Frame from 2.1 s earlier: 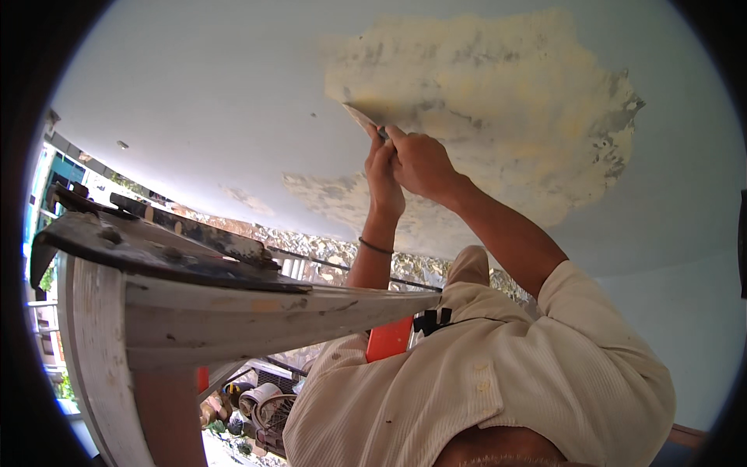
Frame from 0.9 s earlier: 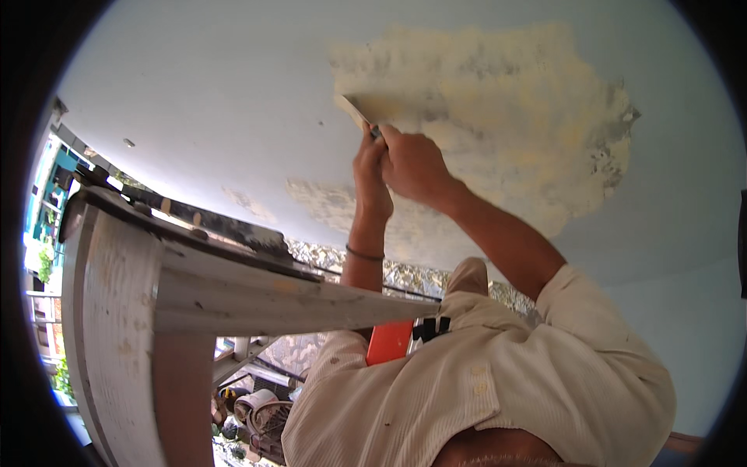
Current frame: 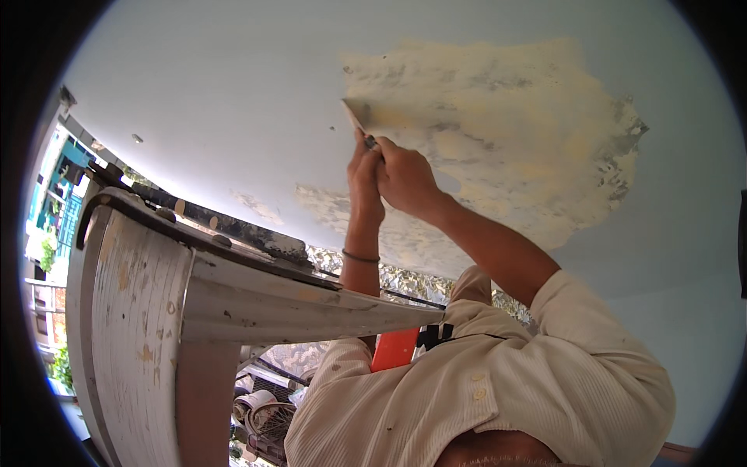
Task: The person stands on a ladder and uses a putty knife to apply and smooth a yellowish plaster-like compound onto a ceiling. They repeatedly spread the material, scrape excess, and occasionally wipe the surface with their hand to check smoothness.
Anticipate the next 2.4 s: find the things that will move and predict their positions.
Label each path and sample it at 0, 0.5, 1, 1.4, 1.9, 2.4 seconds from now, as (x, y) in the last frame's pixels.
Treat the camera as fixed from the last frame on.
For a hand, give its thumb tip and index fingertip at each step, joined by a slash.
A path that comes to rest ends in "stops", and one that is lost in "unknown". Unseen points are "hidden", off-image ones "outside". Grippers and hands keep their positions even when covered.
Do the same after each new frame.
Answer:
putty knife with black and orange handle: (364, 134) (387, 140) (387, 132) (372, 115) (359, 110) (482, 199)
left hand: (377, 146)/(380, 131) (390, 156)/(380, 134) (396, 149)/(373, 123) (386, 138)/(363, 110) (352, 127)/(337, 111) (400, 151)/(361, 134)
right hand: (378, 162)/(381, 145) (392, 171)/(392, 154) (393, 158)/(396, 157) (382, 147)/(378, 141) (379, 125)/(374, 120) (486, 220)/(484, 206)

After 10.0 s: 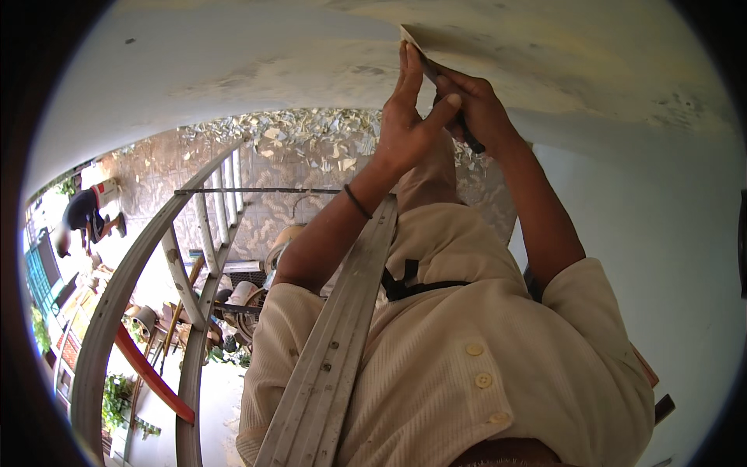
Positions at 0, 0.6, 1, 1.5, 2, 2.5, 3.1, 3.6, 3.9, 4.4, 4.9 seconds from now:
putty knife with black and orange handle: (438, 79) (441, 73) (446, 74) (448, 70) (447, 71) (444, 62) (389, 50) (451, 126) (468, 154) (457, 156) (448, 135)
left hand: (458, 102)/(409, 46) (461, 103)/(412, 39) (465, 107)/(417, 37) (462, 114)/(420, 39) (457, 118)/(421, 43) (457, 116)/(417, 42) (418, 89)/(382, 39) (422, 82)/(371, 34) (410, 68)/(378, 31) (365, 37)/(315, 9) (339, 25)/(261, 8)
right hand: (439, 80)/(421, 68) (446, 79)/(431, 70) (451, 74)/(434, 78) (451, 70)/(441, 89) (450, 72)/(435, 83) (449, 61)/(434, 69) (383, 51)/(385, 67) (453, 138)/(445, 125) (466, 162)/(460, 151) (464, 171)/(454, 152) (459, 155)/(448, 133)

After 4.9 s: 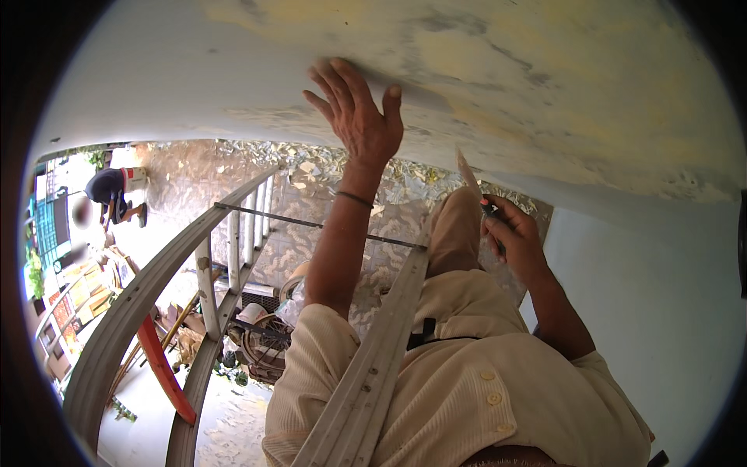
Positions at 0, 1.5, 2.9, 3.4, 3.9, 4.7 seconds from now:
putty knife with black and orange handle: (482, 201) (472, 211) (564, 189) (595, 73) (621, 51) (633, 101)
left hand: (404, 89)/(337, 57) outside (468, 102)/(469, 6) (561, 212)/outside (596, 161)/(626, 9) (624, 191)/(636, 13)
right hand: (490, 220)/(482, 198) (467, 226)/(464, 205) (566, 218)/(555, 179) (588, 92)/(525, 63) (607, 91)/(548, 64) (617, 99)/(562, 74)

